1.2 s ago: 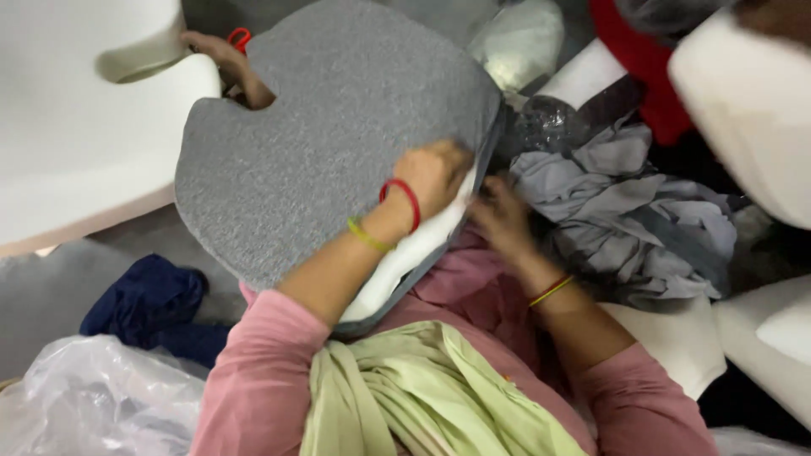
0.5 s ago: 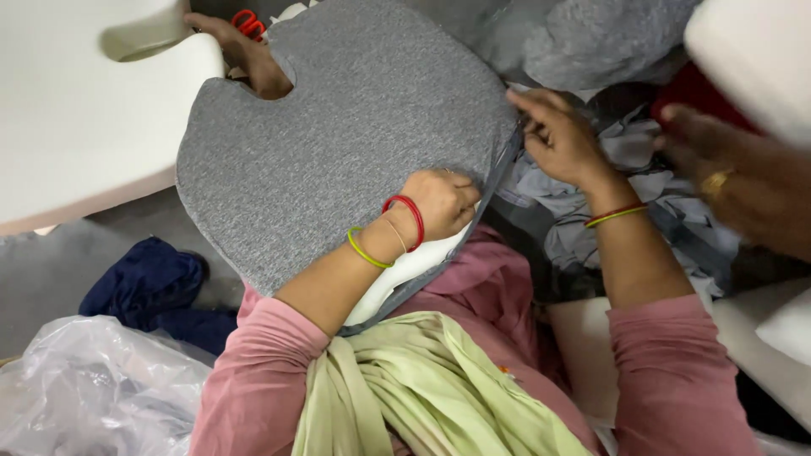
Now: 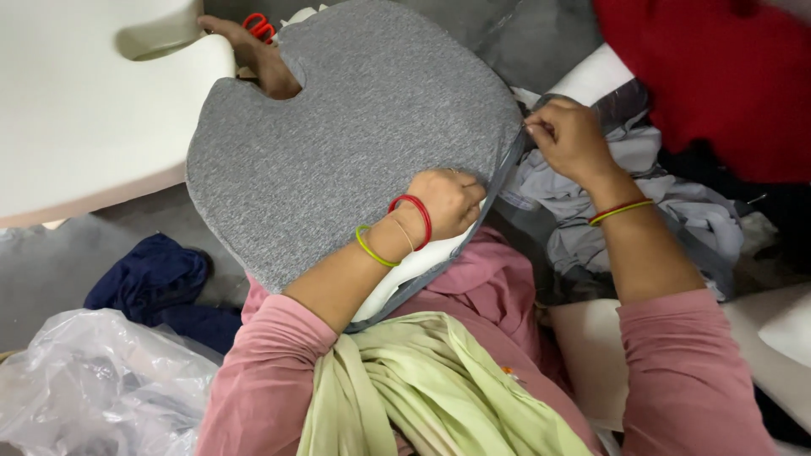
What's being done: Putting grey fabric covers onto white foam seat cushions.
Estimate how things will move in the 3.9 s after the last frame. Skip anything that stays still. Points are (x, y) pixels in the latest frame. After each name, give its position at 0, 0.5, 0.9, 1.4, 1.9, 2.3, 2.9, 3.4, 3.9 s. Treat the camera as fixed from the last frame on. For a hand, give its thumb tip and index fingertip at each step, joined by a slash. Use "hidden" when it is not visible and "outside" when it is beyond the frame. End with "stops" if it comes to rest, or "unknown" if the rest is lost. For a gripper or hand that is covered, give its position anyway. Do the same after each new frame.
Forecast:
grey covered foam seat cushion: (357, 155) (358, 153) (364, 148) (357, 143) (348, 137) (350, 132) (351, 109) (351, 111) (351, 116)
left hand: (475, 206)/(471, 202) (475, 207)/(471, 202) (479, 213)/(473, 209) (469, 209)/(470, 196) (456, 217)/(456, 211) (446, 235)/(443, 219) (450, 196)/(440, 187) (437, 210)/(434, 200) (425, 215)/(424, 207)
right hand: (529, 128)/(528, 119) (531, 131)/(533, 126) (545, 133)/(552, 131) (492, 216)/(497, 213) (490, 156)/(496, 163) (464, 235)/(470, 236) (477, 167)/(480, 178) (451, 217)/(459, 221) (477, 190)/(479, 192)

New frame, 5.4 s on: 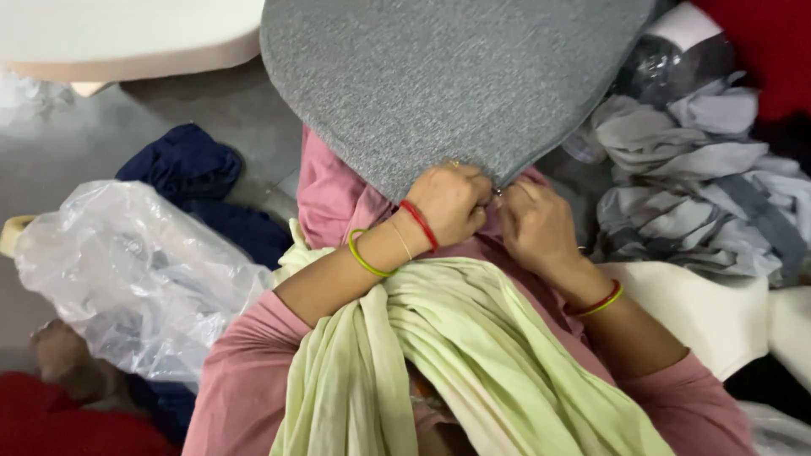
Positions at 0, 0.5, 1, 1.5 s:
grey covered foam seat cushion: (454, 35) (462, 41) (465, 62) (452, 58)
left hand: (479, 206)/(477, 197) (469, 219)/(468, 202) (448, 227)/(444, 224) (451, 231)/(443, 230)
right hand: (498, 200)/(509, 202) (494, 218)/(500, 220) (501, 209)/(510, 217) (465, 227)/(475, 223)

